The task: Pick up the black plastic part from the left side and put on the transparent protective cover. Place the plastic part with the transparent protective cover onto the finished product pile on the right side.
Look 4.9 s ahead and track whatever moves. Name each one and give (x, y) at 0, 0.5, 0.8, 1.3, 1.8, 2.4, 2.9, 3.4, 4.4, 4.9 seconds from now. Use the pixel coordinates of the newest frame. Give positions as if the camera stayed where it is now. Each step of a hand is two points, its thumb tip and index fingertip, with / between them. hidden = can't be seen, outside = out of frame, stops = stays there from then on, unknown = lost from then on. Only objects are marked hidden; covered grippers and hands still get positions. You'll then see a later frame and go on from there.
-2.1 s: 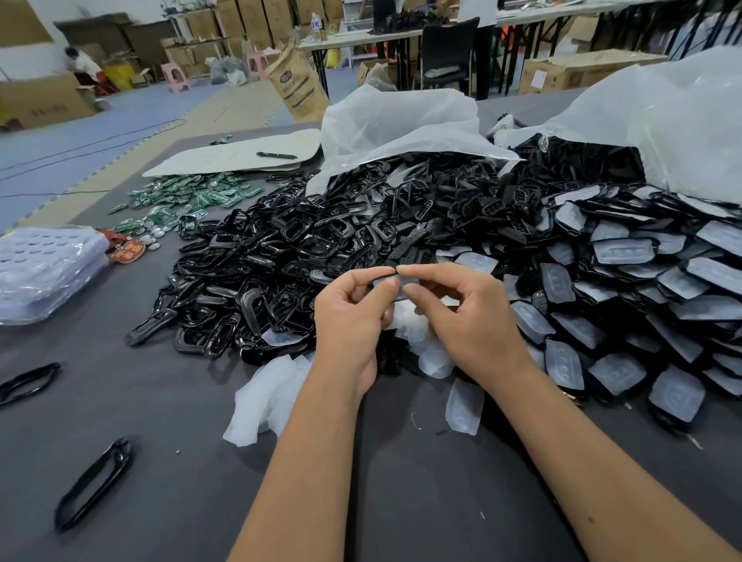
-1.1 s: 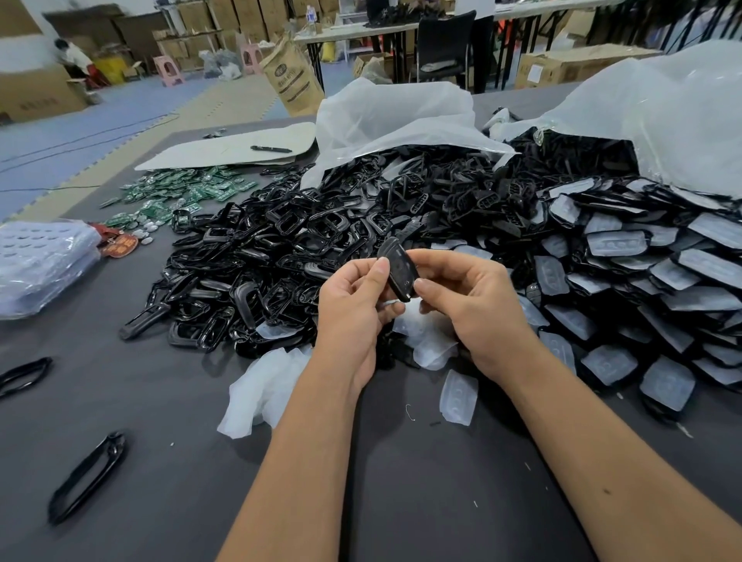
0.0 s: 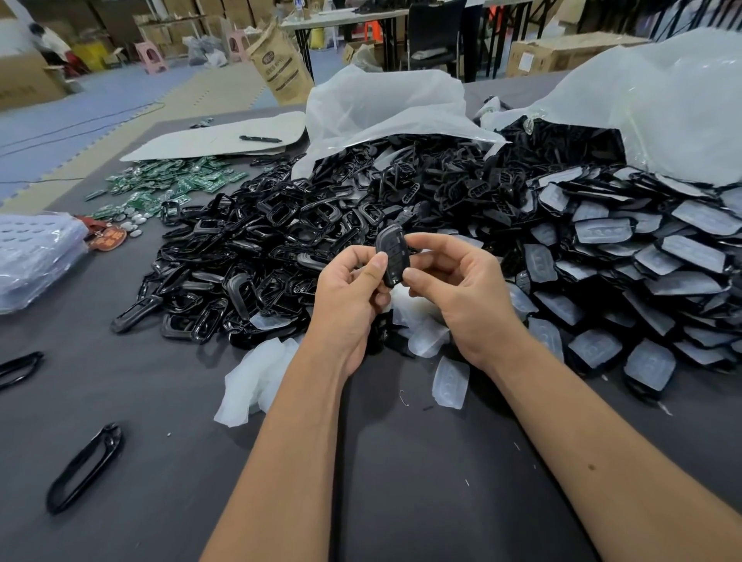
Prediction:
black plastic shell with translucent cover: (393, 254) (394, 253) (395, 252) (412, 224) (613, 167) hidden hidden hidden hidden hidden
black plastic shell frame: hidden hidden hidden hidden hidden hidden (348, 268) (367, 239) (395, 254) (397, 261)
left hand: (382, 257)/(388, 264) (383, 258)/(389, 264) (383, 259)/(388, 264) (400, 229)/(400, 210) (597, 165)/(583, 149) (352, 269)/(354, 252) (349, 272)/(343, 265) (368, 257)/(368, 223) (367, 264)/(382, 243) (380, 268)/(386, 258)
right hand: (403, 275)/(405, 241) (406, 277)/(402, 252) (408, 278)/(402, 256) (434, 239)/(429, 231) (664, 159)/(632, 154) (447, 230)/(426, 229) (415, 250)/(412, 241) (433, 261)/(431, 243) (431, 256)/(431, 244) (426, 252)/(430, 253)

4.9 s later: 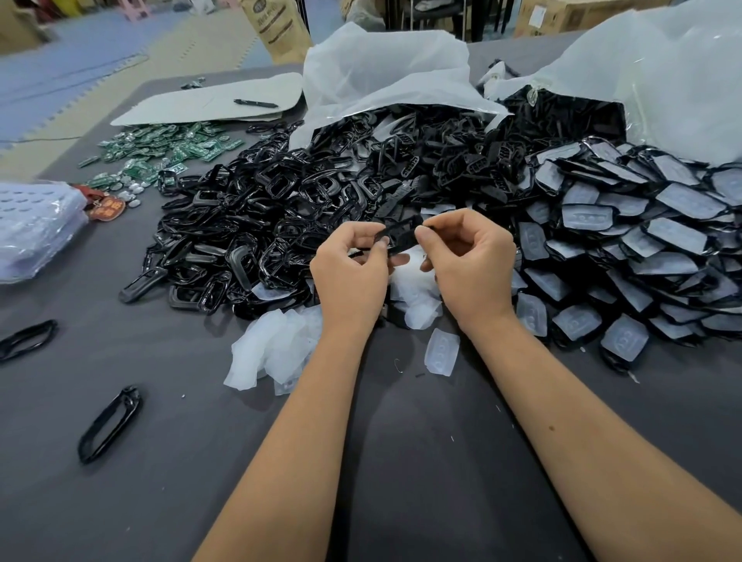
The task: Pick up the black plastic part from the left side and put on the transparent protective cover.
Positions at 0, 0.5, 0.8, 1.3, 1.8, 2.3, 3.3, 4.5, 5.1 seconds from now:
black plastic shell frame: (394, 238) (385, 239) (393, 248) (392, 244) (394, 242) (338, 229) (378, 238) (372, 244) (392, 247)
small black button insert: (414, 232) (416, 229) (414, 228) (395, 245) (398, 246) hidden hidden hidden hidden
translucent protective cover: hidden hidden hidden hidden hidden hidden (420, 228) (396, 239) (397, 249)
left hand: (378, 244)/(384, 235) (386, 249)/(393, 225) (376, 239)/(364, 244) (370, 247)/(382, 237) (388, 249)/(384, 242) (335, 237)/(329, 237) (367, 245)/(368, 229) (372, 251)/(380, 235) (370, 256)/(393, 237)
right hand: (422, 229)/(426, 231) (429, 224)/(434, 226) (426, 226)/(433, 229) (408, 240)/(415, 242) (405, 239)/(427, 235) (383, 258)/(398, 248) (422, 226)/(420, 225) (415, 235)/(418, 235) (412, 237)/(417, 245)

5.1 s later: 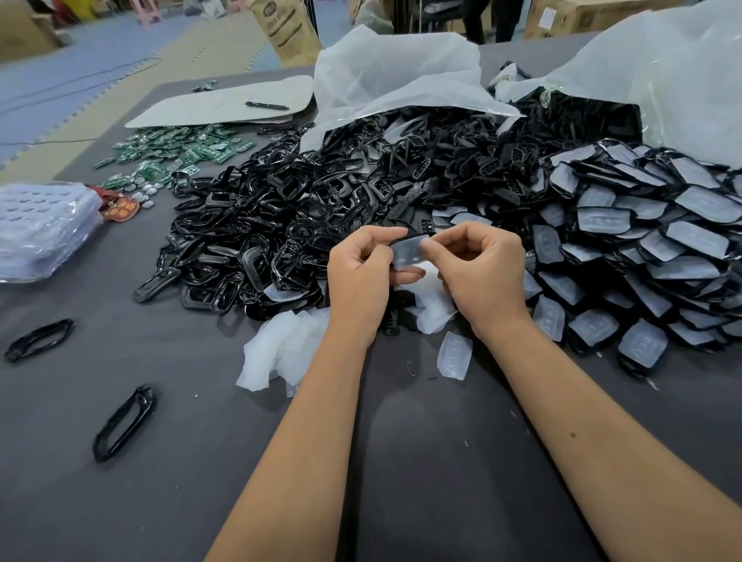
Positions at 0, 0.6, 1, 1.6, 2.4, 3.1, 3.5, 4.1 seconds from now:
left hand: (382, 258)/(405, 239) (398, 252)/(402, 239) (397, 251)/(400, 240) (396, 249)/(400, 242) (399, 245)/(404, 237) (398, 246)/(399, 236) (399, 248)/(401, 238) (404, 249)/(404, 243)

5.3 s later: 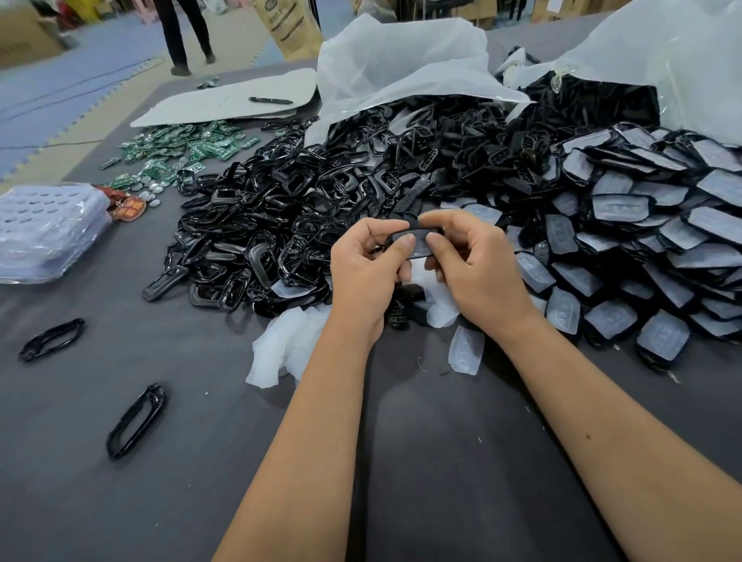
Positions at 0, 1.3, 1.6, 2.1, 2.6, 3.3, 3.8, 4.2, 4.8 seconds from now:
black plastic shell frame: (414, 241) (413, 229) (410, 230) (411, 231) (422, 228) (427, 228) (427, 224) (483, 192) (624, 157)
left hand: (407, 242)/(405, 232) (400, 228)/(410, 234) (396, 226)/(407, 236) (396, 226)/(407, 235) (411, 227)/(414, 239) (416, 232)/(416, 243) (416, 231)/(418, 236) (455, 192)/(462, 183) (621, 176)/(605, 166)
right hand: (433, 235)/(421, 224) (432, 247)/(433, 222) (424, 246)/(430, 226) (427, 246)/(426, 221) (436, 243)/(440, 215) (444, 241)/(440, 213) (438, 241)/(441, 210) (512, 199)/(489, 183) (663, 149)/(642, 146)

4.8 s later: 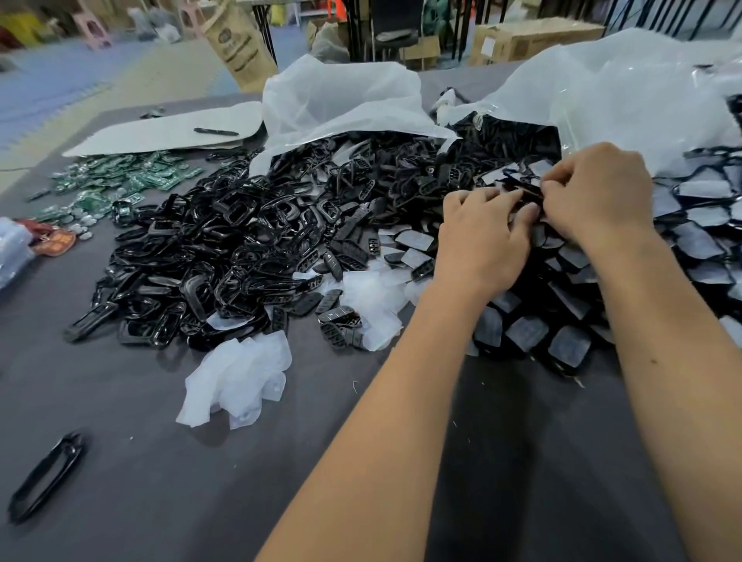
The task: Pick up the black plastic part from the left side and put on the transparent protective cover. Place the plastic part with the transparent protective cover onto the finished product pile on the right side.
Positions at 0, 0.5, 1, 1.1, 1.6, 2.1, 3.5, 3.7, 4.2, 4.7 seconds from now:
black plastic shell frame: hidden hidden (293, 254) (289, 250) (314, 257) (310, 263) (346, 261) (349, 263) (356, 261) (362, 263)
small black button insert: hidden hidden (363, 245) (366, 258) (385, 246) (369, 250) (357, 261) (356, 263) hidden hidden
left hand: (524, 206)/(514, 196) (298, 266)/(294, 243) (290, 263)/(290, 254) (285, 256)/(284, 248) (322, 246)/(315, 271) (317, 258)/(304, 284) (323, 262)/(327, 257) (329, 261)/(336, 256) (343, 265)/(338, 257) (347, 262)/(341, 260)
right hand: (556, 183)/(542, 179) (376, 243)/(352, 226) (364, 253)/(363, 235) (371, 252)/(370, 247) (391, 238)/(385, 233) (379, 256)/(368, 231) (368, 260)/(367, 256) (367, 261)/(364, 257) (367, 259)/(377, 247) (370, 265)/(370, 256)

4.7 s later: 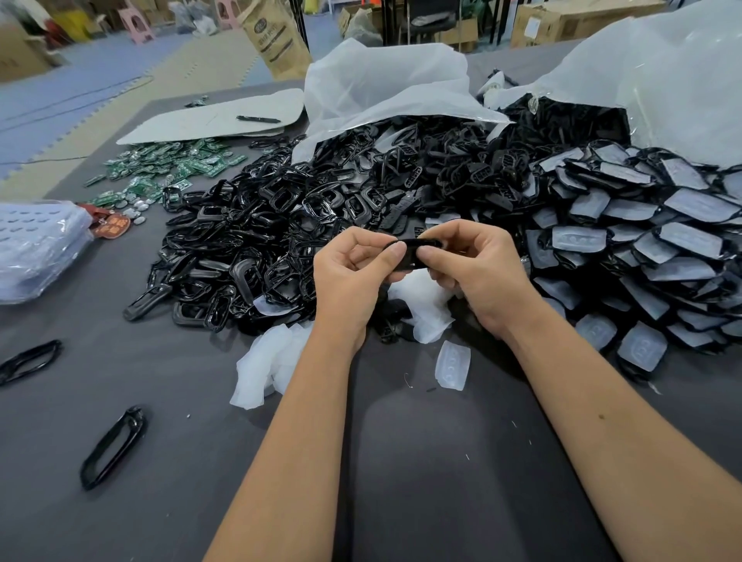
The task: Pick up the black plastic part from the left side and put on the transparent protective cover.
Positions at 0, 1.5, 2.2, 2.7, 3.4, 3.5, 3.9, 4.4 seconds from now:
black plastic shell frame: (414, 253) (365, 240) (381, 239) (386, 247) (404, 248) stops
translucent protective cover: hidden (412, 239) (420, 241) (415, 243) (408, 251) stops
left hand: (398, 251)/(393, 249) (359, 243)/(350, 239) (377, 248)/(375, 239) (391, 251)/(390, 239) (380, 250)/(401, 239) (387, 254)/(401, 240) (399, 257)/(403, 241) (396, 254)/(400, 241)
right hand: (422, 255)/(422, 245) (425, 244)/(425, 233) (425, 242)/(437, 221) (420, 241)/(421, 232) (418, 238)/(432, 243) (418, 239)/(432, 243) (420, 239)/(433, 246) (419, 238)/(434, 238)

